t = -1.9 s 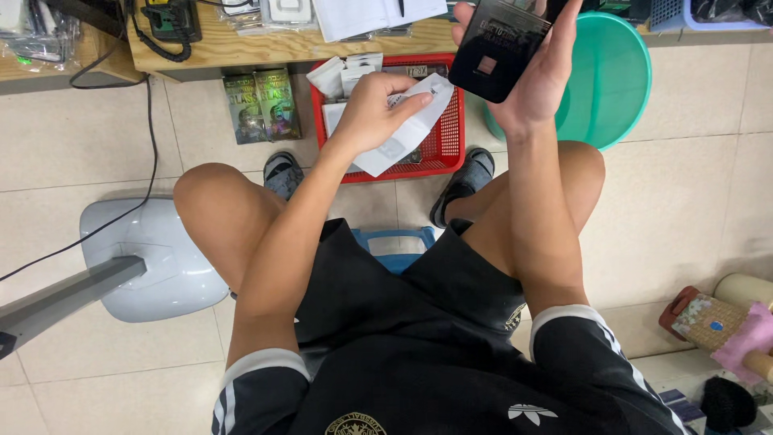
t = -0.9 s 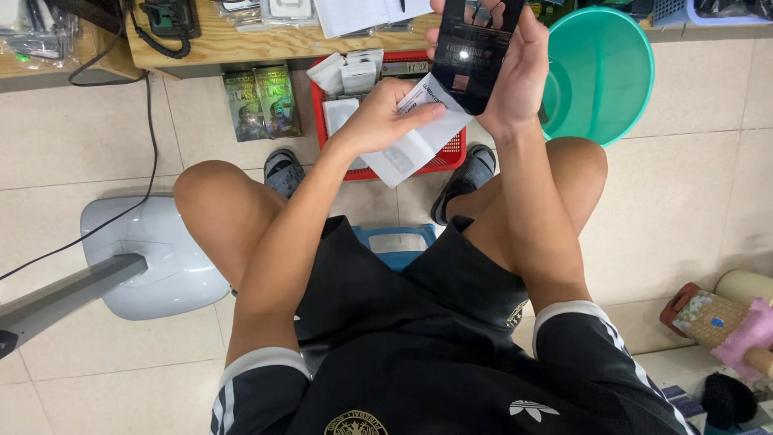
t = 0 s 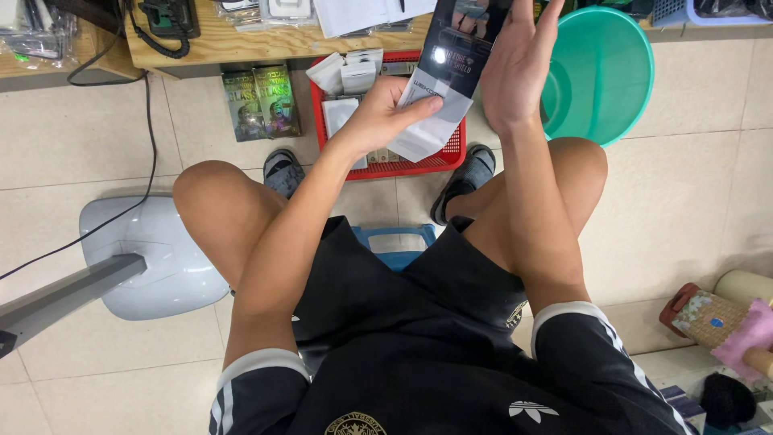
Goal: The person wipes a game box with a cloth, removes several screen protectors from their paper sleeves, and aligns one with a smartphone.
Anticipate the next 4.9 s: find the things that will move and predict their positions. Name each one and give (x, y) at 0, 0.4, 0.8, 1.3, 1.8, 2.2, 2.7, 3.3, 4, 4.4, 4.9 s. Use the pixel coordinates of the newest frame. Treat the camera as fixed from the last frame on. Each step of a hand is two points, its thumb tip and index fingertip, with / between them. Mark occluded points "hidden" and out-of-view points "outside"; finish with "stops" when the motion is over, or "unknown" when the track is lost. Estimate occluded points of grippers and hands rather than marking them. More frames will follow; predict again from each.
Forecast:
black glass screen protector: (457, 54) (439, 64) (410, 75) (405, 87) (429, 56) hidden hidden hidden hidden hidden hidden
white paper sleeve: (429, 118) (418, 120) (399, 126) (397, 126) (413, 94) (393, 111) (362, 72) (399, 114) (388, 127) (391, 134) (391, 134)
left hand: (439, 101)/(416, 115) (432, 91)/(433, 99) (417, 71)/(420, 78) (415, 68)/(415, 73) (424, 94)/(423, 70) (419, 86)/(414, 67) (360, 36)/(363, 24) (335, 46)/(338, 47) (324, 50)/(322, 42) (336, 41)/(335, 40) (349, 44)/(349, 40)
right hand: (557, 2)/outside (512, 18)/outside (433, 70)/(437, 31) (415, 83)/(419, 61) (449, 41)/(457, 20) (432, 55)/(418, 57) (381, 82)/(390, 80) (416, 120)/(415, 114) (392, 129)/(399, 132) (352, 146)/(364, 157) (349, 137)/(361, 146)

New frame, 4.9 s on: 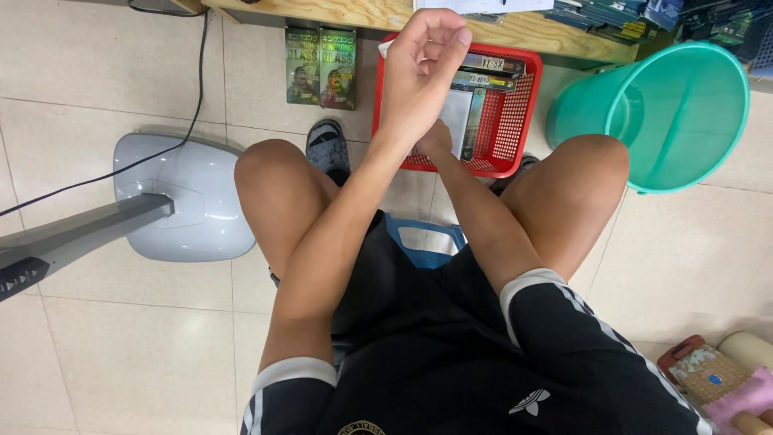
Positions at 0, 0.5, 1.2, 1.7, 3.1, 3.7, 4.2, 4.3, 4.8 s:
black glass screen protector: hidden hidden hidden hidden (658, 73) (587, 82) (528, 88) (529, 86) (510, 68)
white paper sleeve: (418, 134) (424, 128) (533, 100) (548, 105) (586, 114) (544, 89) (608, 25) (605, 23) (550, 64)
left hand: (466, 36)/(465, 31) (476, 29)/(475, 25) (524, 34)/outside (544, 55)/outside (536, 138)/(552, 47) (482, 48)/(505, 45) (515, 29)/(528, 31) (514, 28)/(526, 25) (498, 4)/outside
right hand: (403, 120)/(413, 133) (422, 110)/(432, 120) (477, 160)/(495, 118) (489, 143)/(502, 130) (673, 116)/(686, 12) (642, 75)/(589, 52) (575, 75)/(511, 55) (575, 73)/(510, 57) (541, 82)/(470, 72)

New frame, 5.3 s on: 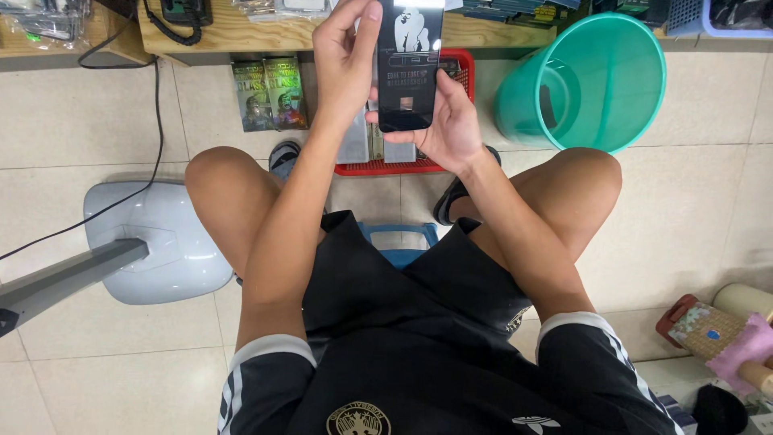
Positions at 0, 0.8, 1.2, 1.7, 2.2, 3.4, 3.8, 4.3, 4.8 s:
black glass screen protector: (409, 60) (408, 57) (407, 57) (409, 56) (393, 72) (438, 33) (422, 45) (404, 52) (403, 55)
white paper sleeve: hidden hidden hidden hidden (419, 31) (378, 43) (393, 64) (388, 75) (379, 77)
left hand: (374, 9)/(392, 3) (373, 7)/(388, 15) (370, 8)/(382, 25) (369, 9)/(380, 28) (408, 29)/(381, 18) (333, 3)/outside (361, 17)/outside (388, 23)/outside (388, 20)/outside
right hand: (437, 71)/(383, 71) (436, 68)/(380, 70) (441, 66)/(387, 62) (442, 67)/(388, 62) (421, 80)/(375, 92) (455, 70)/(435, 37) (415, 80)/(437, 34) (438, 68)/(449, 23) (430, 77)/(441, 32)

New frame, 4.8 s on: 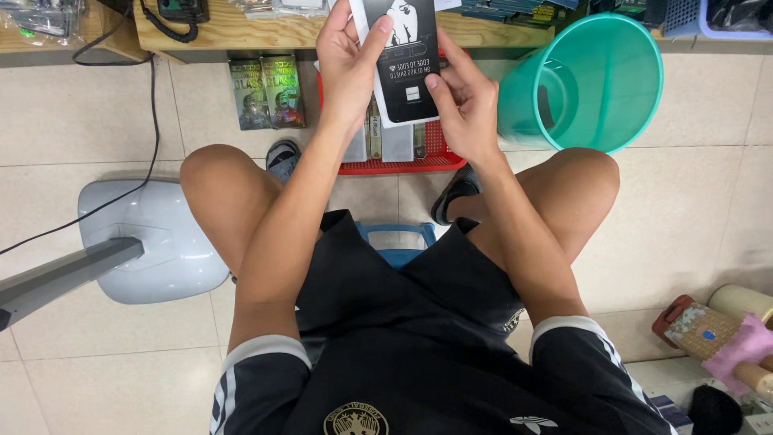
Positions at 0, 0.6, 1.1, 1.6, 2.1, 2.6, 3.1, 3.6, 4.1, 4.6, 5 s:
black glass screen protector: (403, 53) (403, 51) (401, 52) (423, 60) (472, 59) (411, 78) (401, 135) (408, 140) (424, 138) (535, 49) (523, 48)
white paper sleeve: (379, 75) (377, 73) (378, 75) (391, 60) (398, 62) (384, 58) (366, 60) (374, 60) (378, 64) (391, 103) (399, 131)
left hand: (389, 18)/outside (387, 18)/outside (373, 10)/outside (410, 45)/(393, 23) (381, 9)/(390, 8) (375, 6)/(383, 1) outside/(337, 2) outside/(329, 16) outside/(320, 29) (399, 29)/(406, 27) (434, 80)/(438, 78)
right hand: (431, 76)/(442, 30) (430, 76)/(441, 31) (429, 74)/(437, 33) (393, 94)/(454, 30) (447, 67)/(470, 17) (415, 121)/(410, 70) (411, 165)/(387, 123) (423, 172)/(396, 127) (444, 177)/(414, 128) (594, 32)/outside (599, 31)/(515, 11)

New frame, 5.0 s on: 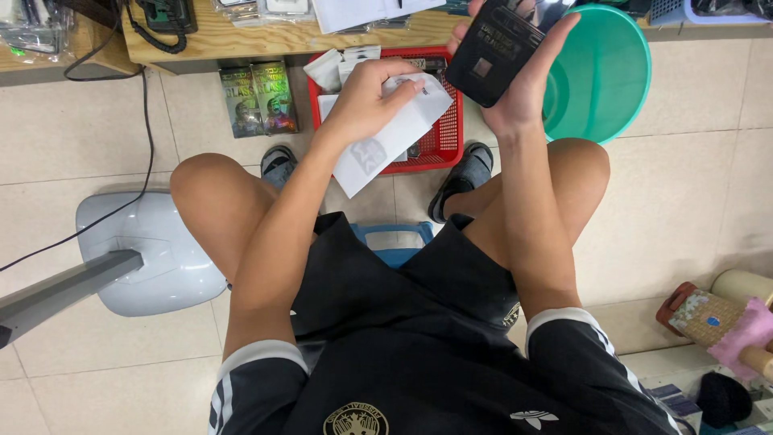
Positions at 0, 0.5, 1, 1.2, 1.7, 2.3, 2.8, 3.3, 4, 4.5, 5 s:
black glass screen protector: (505, 42) (479, 49) (476, 51) (479, 46) (478, 39) (467, 46) (450, 53) (410, 74) (429, 49) hidden hidden
white paper sleeve: (389, 130) (388, 133) (407, 131) (418, 128) (419, 131) (416, 132) (418, 118) (397, 112) (417, 94) (400, 107) (387, 112)
left hand: (420, 79)/(424, 76) (422, 83)/(427, 86) (437, 89)/(413, 111) (436, 86)/(432, 109) (437, 93)/(423, 112) (433, 91)/(429, 103) (427, 80)/(386, 102) (408, 53)/(380, 91) (424, 89)/(420, 71) (421, 78)/(416, 66) (367, 50)/(358, 35)
right hand: (578, 21)/(495, 6) (540, 25)/(442, 25) (529, 32)/(455, 13) (534, 33)/(455, 10) (536, 21)/outside (518, 17)/outside (502, 22)/(486, 5) (416, 80)/(430, 52) (443, 52)/(452, 32) (416, 76)/(422, 66) (405, 96)/(397, 90)

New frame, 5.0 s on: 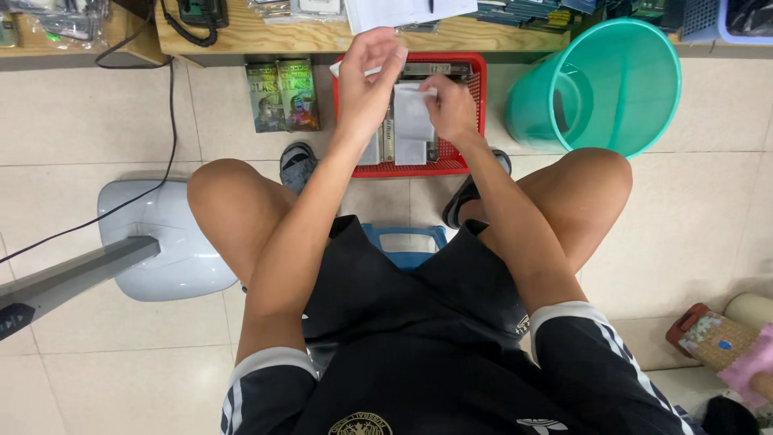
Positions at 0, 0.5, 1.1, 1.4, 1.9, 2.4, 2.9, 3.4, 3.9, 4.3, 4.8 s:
white paper sleeve: (413, 112) (412, 131) (411, 139) stops
white paper sleeve: (368, 150) (368, 150) (368, 150) (368, 150) (337, 107) (370, 27) (425, 62) (441, 73) (474, 59) (472, 67) (482, 88)
black glass screen protector: hidden hidden hidden hidden hidden hidden hidden hidden (474, 46) (482, 58) (516, 68)
left hand: (402, 50)/(393, 34) (375, 47)/(388, 43) (391, 58)/(399, 55) (397, 55)/(407, 54) (400, 53)/(408, 51) (407, 35)/(355, 5) (433, 35)/outside (445, 43)/outside (452, 88)/(449, 4) (441, 98)/(459, 20) (476, 123)/(478, 38)
right hand: (431, 97)/(423, 90) (436, 113)/(425, 109) (393, 104)/(393, 97) (366, 109)/(366, 103) (374, 101)/(373, 97) (403, 71)/(406, 78) (421, 118)/(433, 93) (426, 129)/(436, 91) (501, 49)/(486, 57) (503, 48)/(497, 57) (486, 121)/(506, 10)

